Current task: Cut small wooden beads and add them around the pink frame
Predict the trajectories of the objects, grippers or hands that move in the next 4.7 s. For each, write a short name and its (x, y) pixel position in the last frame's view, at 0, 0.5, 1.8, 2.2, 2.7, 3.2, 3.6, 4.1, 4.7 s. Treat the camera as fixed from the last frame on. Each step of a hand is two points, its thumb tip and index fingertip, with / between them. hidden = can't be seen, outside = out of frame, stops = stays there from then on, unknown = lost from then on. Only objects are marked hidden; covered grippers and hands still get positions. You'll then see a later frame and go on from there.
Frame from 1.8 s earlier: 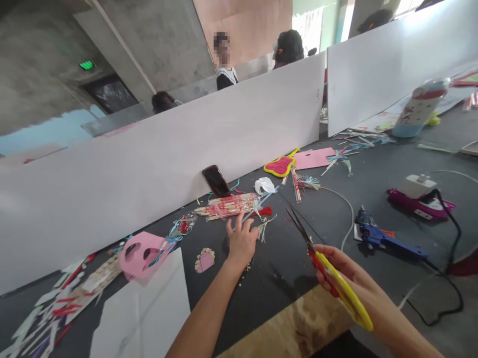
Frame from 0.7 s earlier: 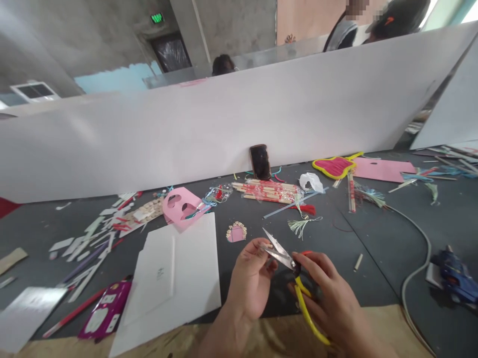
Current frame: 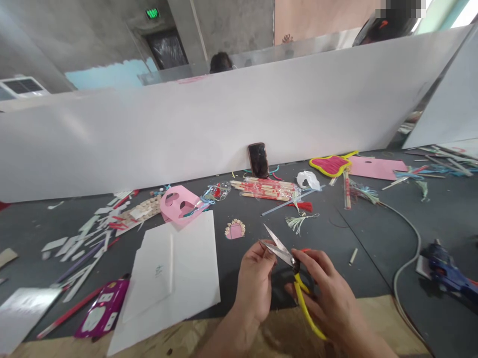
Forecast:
scissors with yellow and red handles: (300, 273) (302, 279) (302, 285) (302, 284) (301, 286) (302, 284) (302, 285) stops
short thin wooden stick: (270, 254) (271, 251) (273, 256) (273, 255) (274, 256) (273, 256) (274, 262) stops
left hand: (277, 245)/(277, 250) (275, 249)/(276, 254) (276, 255)/(282, 263) (274, 256)/(280, 259) (276, 257)/(280, 263) (275, 258)/(277, 262) (277, 260)/(282, 267) (276, 261)/(280, 268) (277, 264)/(283, 271)
right hand: (293, 279)/(291, 252) (296, 285)/(291, 256) (295, 289)/(289, 264) (293, 292)/(289, 262) (289, 295)/(286, 265) (291, 293)/(288, 267) (295, 296)/(290, 263) (290, 294)/(287, 270) (291, 297)/(287, 271)

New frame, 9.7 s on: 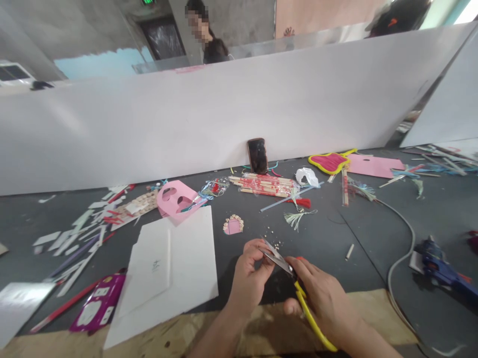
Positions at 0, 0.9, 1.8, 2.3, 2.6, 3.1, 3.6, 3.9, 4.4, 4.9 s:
scissors with yellow and red handles: (297, 280) (293, 278) (293, 278) (294, 278) (292, 276) stops
right hand: (283, 294)/(283, 261) (281, 286)/(286, 280) (280, 288)/(282, 263) (282, 282)/(287, 280) (280, 277)/(287, 278) (279, 282)/(284, 266) (277, 287)/(278, 267) (278, 280)/(284, 278) (278, 278)/(285, 275) (279, 277)/(286, 276)

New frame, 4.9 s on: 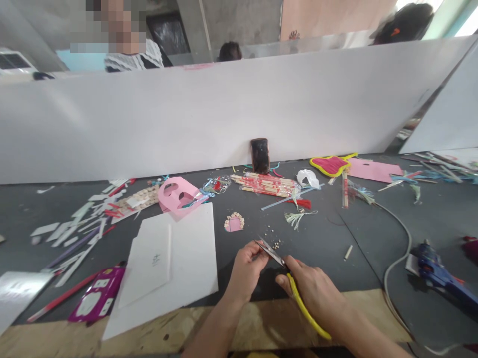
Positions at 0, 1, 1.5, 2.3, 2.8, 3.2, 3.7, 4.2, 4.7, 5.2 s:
scissors with yellow and red handles: (289, 272) (289, 272) (292, 273) (289, 275) (294, 271) (305, 266) (305, 266) (304, 267) (303, 270) (289, 252)
short thin wooden stick: (265, 251) (265, 254) (267, 252) (265, 252) (264, 250) hidden hidden hidden hidden (264, 229)
left hand: (271, 250)/(274, 257) (269, 254)/(271, 259) (271, 250)/(274, 257) (270, 250)/(274, 260) (260, 254)/(263, 252) (237, 273)/(243, 264) (237, 274)/(245, 270) (237, 273)/(243, 263) (249, 274)/(253, 264) (265, 232)/(266, 232)
right hand: (279, 274)/(285, 274) (278, 283)/(281, 265) (279, 282)/(286, 272) (280, 275)/(287, 279) (285, 272)/(289, 262) (297, 264)/(300, 249) (299, 265)/(299, 249) (297, 265)/(297, 249) (295, 267)/(296, 252) (279, 256)/(279, 240)

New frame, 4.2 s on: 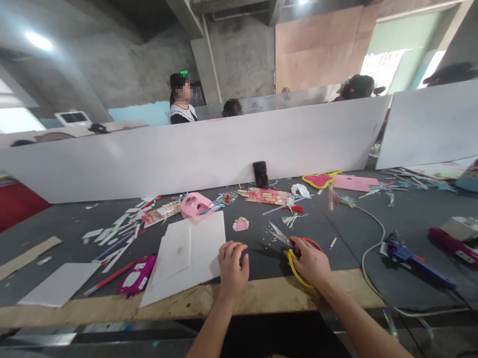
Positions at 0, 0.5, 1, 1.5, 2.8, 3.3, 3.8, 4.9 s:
scissors with yellow and red handles: (295, 252) (294, 253) (282, 237) (278, 238) (280, 241) (279, 241) (279, 241) (283, 237)
left hand: (243, 254)/(247, 246) (252, 254)/(255, 246) (262, 222)/(264, 223) (260, 223)/(261, 225) (261, 227)/(264, 229) (261, 227)/(264, 230) (262, 227)/(266, 230) (260, 223)/(262, 227)
right hand: (289, 249)/(289, 239) (288, 250)/(288, 241) (274, 240)/(274, 231) (271, 242)/(270, 230) (272, 244)/(271, 232) (270, 248)/(273, 231) (269, 251)/(271, 230) (280, 236)/(281, 225)

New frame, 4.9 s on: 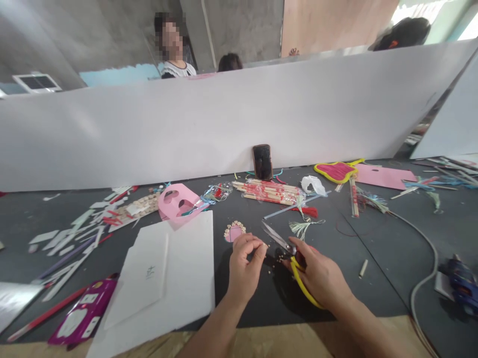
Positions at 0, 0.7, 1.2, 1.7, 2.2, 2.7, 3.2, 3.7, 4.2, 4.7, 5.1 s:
scissors with yellow and red handles: (296, 260) (321, 240) (321, 240) (321, 240) (321, 240) (321, 240) (321, 240) (321, 240) (318, 237) (329, 236) (292, 267)
short thin wooden stick: (267, 246) hidden hidden hidden hidden hidden hidden hidden hidden hidden (256, 239)
left hand: (264, 244)/(267, 249) (261, 242)/(265, 247) (240, 229)/(252, 237) (238, 231)/(254, 237) (253, 236)/(257, 239) (266, 252)/(271, 253) (266, 250)/(270, 251) (267, 252)/(269, 256) (266, 252)/(269, 255) (260, 244)/(263, 245) (256, 240)/(260, 241)
right hand: (291, 258)/(291, 240) (271, 205)/(269, 205) unknown

